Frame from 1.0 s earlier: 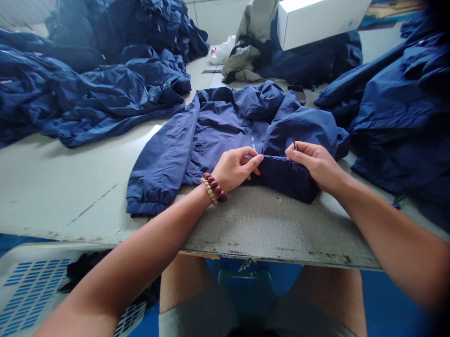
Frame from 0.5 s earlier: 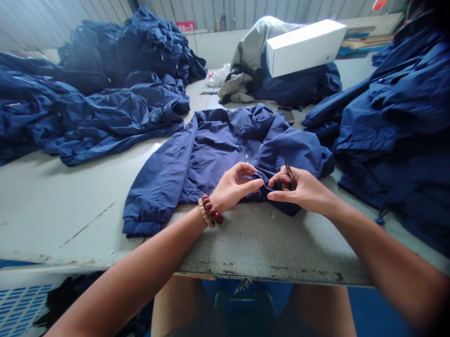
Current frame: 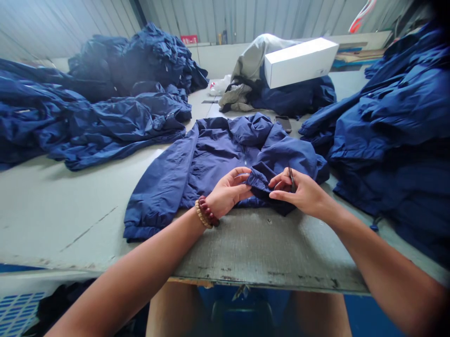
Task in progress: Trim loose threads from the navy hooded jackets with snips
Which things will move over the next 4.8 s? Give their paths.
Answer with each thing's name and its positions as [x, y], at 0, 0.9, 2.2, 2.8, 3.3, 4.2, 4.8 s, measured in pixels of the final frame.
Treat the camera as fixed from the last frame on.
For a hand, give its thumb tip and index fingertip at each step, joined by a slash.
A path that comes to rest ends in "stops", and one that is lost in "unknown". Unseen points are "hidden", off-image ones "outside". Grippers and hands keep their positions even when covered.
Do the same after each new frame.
navy hooded jacket: [231, 157] [234, 162] [233, 168] [233, 174] [229, 185] [238, 158] [240, 158]
thread snips: [291, 179] [291, 174] [287, 179] [227, 221] [185, 214] [278, 172] [279, 176]
left hand: [254, 187]/[250, 174] [256, 181]/[250, 193] [250, 211]/[254, 202] [142, 245]/[143, 226] [146, 228]/[149, 223] [254, 178]/[248, 181] [235, 172]/[235, 172]
right hand: [268, 196]/[288, 187] [279, 185]/[293, 186] [270, 184]/[283, 180] [208, 241]/[218, 227] [153, 234]/[179, 216] [255, 184]/[272, 179] [257, 180]/[276, 179]

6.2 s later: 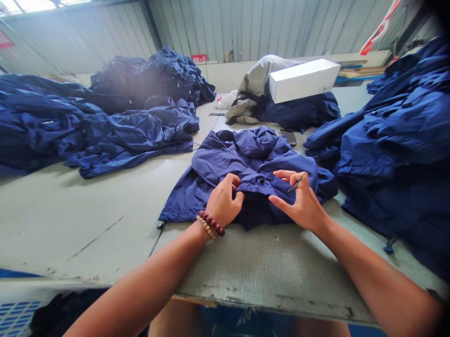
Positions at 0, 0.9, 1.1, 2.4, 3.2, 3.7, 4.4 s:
navy hooded jacket: [247, 173] [249, 190] [255, 223] [264, 267] [259, 235] stops
thread snips: [295, 184] [295, 206] [313, 252] hidden [292, 171] [290, 173] [296, 173]
left hand: [240, 192]/[241, 185] [254, 228]/[243, 200] [258, 274]/[246, 232] [253, 246]/[248, 229] [250, 183]/[246, 171] [244, 175]/[240, 176] [261, 185]/[256, 185]
right hand: [272, 195]/[291, 186] [274, 219]/[284, 201] [289, 265]/[297, 233] unknown

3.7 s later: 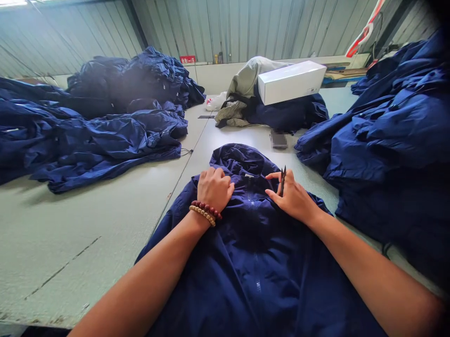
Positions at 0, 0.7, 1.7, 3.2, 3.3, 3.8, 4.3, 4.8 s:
navy hooded jacket: [253, 248] [253, 251] [255, 251] [255, 258] [255, 258] [254, 258] [255, 259] [260, 265]
thread snips: [283, 181] [289, 182] [286, 183] [268, 193] [266, 193] [266, 195] [269, 193] [287, 175]
left hand: [235, 184]/[231, 185] [254, 195]/[248, 195] [252, 189]/[253, 191] [253, 190]/[247, 193] [253, 190]/[248, 193] [254, 191]/[249, 194] [255, 190]/[250, 193] [279, 223]/[272, 226]
right hand: [267, 191]/[272, 178] [268, 186]/[280, 185] [267, 188]/[273, 182] [260, 195]/[268, 204] [259, 196]/[269, 207] [260, 197]/[272, 210] [263, 194]/[275, 208] [269, 187]/[279, 175]

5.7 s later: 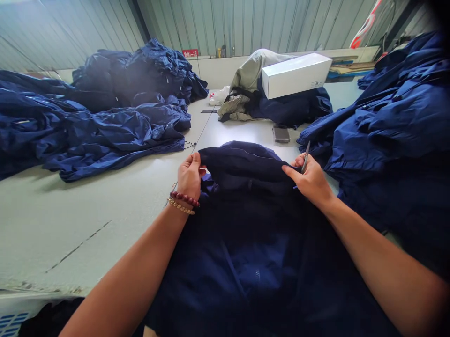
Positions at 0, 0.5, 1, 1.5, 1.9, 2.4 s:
navy hooded jacket: [253, 248] [254, 248] [255, 245] [254, 244] [252, 239] [246, 229]
thread snips: [305, 159] [316, 157] [306, 165] [304, 166] [297, 168] [303, 173]
left hand: [203, 151]/[204, 161] [210, 156]/[206, 166] [229, 177]/[224, 151] [222, 177]/[206, 172] [220, 194]/[211, 181] [209, 177]/[217, 176]
right hand: [283, 168]/[300, 165] [296, 164]/[310, 168] [288, 160]/[302, 164] [300, 169]/[306, 173] [296, 166]/[300, 162] [255, 177]/[270, 164]

